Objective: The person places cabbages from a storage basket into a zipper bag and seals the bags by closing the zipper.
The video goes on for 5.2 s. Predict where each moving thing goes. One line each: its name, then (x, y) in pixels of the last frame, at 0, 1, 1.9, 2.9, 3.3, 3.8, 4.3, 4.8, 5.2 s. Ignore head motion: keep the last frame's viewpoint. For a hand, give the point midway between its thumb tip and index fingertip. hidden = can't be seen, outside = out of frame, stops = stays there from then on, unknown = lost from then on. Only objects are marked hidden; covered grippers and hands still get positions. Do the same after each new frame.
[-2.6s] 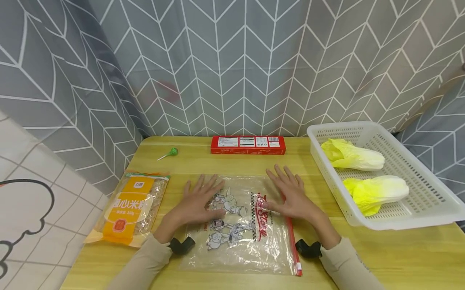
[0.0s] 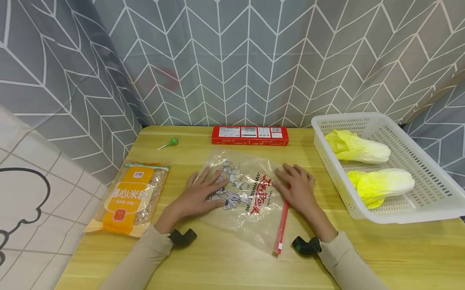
clear Toy Story zipper bag: (242, 198) (245, 194) (234, 180) (233, 169) (232, 166) (228, 160) (225, 159) stops
left hand: (224, 190) (227, 188) (214, 170) (225, 177) (229, 181) (219, 177) (218, 179) (231, 193) (231, 193)
right hand: (273, 177) (276, 174) (264, 171) (260, 175) (262, 173) (259, 177) stops

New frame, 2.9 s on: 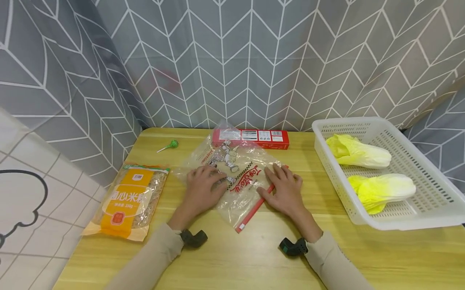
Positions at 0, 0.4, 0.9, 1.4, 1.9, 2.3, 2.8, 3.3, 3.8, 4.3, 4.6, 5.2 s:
clear Toy Story zipper bag: (233, 172) (232, 169) (228, 163) (225, 162) (223, 161) (223, 161) (223, 161) (221, 160) (221, 160) (220, 159) (219, 158) (215, 154)
left hand: (225, 180) (229, 184) (219, 180) (218, 182) (231, 196) (231, 196) (227, 201) (224, 199) (223, 196) (224, 197) (222, 195) (217, 193)

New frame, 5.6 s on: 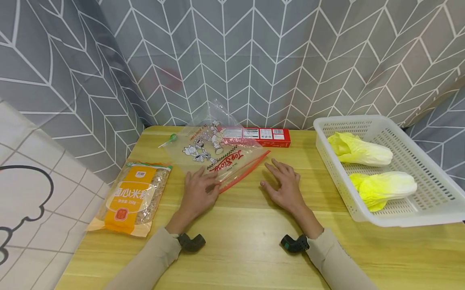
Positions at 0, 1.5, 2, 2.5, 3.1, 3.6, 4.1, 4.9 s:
right hand: (261, 174) (277, 161) (306, 148) (347, 145) (377, 166) (375, 179) (376, 181) (381, 173)

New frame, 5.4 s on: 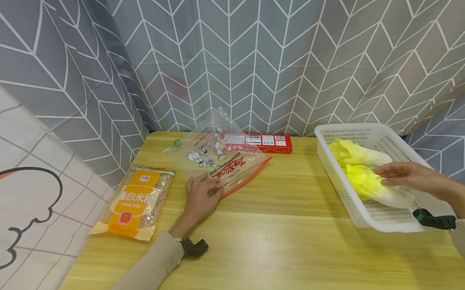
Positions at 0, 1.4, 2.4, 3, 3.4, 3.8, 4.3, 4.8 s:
clear Toy Story zipper bag: (219, 156) (217, 155) (213, 151) (211, 150) stops
yellow-white napa cabbage: (379, 185) (386, 180) (389, 155) (345, 144) (321, 139) (297, 138) (272, 144) (262, 153)
left hand: (220, 190) (220, 190) (214, 184) (211, 181) stops
right hand: (378, 176) (396, 173) (402, 149) (357, 139) (331, 136) (306, 135) (281, 142) (272, 152)

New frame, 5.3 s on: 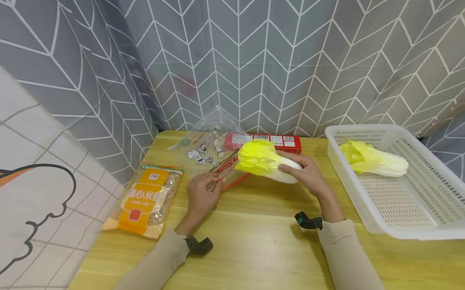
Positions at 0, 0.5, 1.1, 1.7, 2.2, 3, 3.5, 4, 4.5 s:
clear Toy Story zipper bag: (217, 151) (216, 150) (214, 149) (213, 149) (212, 148) (211, 149) (211, 148) (213, 150) (208, 146)
yellow-white napa cabbage: (268, 161) (264, 168) (255, 169) (251, 172) (245, 179) (253, 165) (244, 170) (252, 161) (238, 169)
left hand: (220, 182) (218, 181) (218, 181) (217, 180) (212, 173) (219, 177) (218, 177) (227, 182) (222, 179)
right hand: (277, 160) (273, 168) (265, 167) (258, 173) (252, 179) (263, 162) (250, 169) (262, 159) (244, 173)

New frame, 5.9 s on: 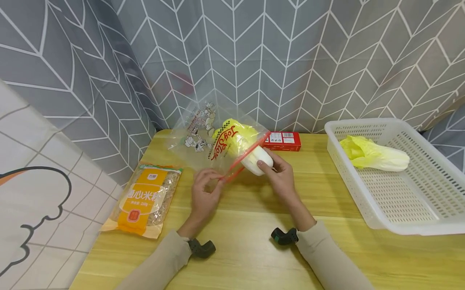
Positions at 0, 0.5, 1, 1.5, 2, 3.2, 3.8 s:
clear Toy Story zipper bag: (217, 136) (214, 135) (215, 137) (217, 138) (216, 139) (220, 142) (217, 146)
yellow-white napa cabbage: (244, 146) (239, 154) (233, 156) (232, 155) (229, 159) (228, 154) (225, 159)
right hand: (259, 156) (251, 162) (247, 165) (246, 166) (243, 170) (243, 166) (239, 171)

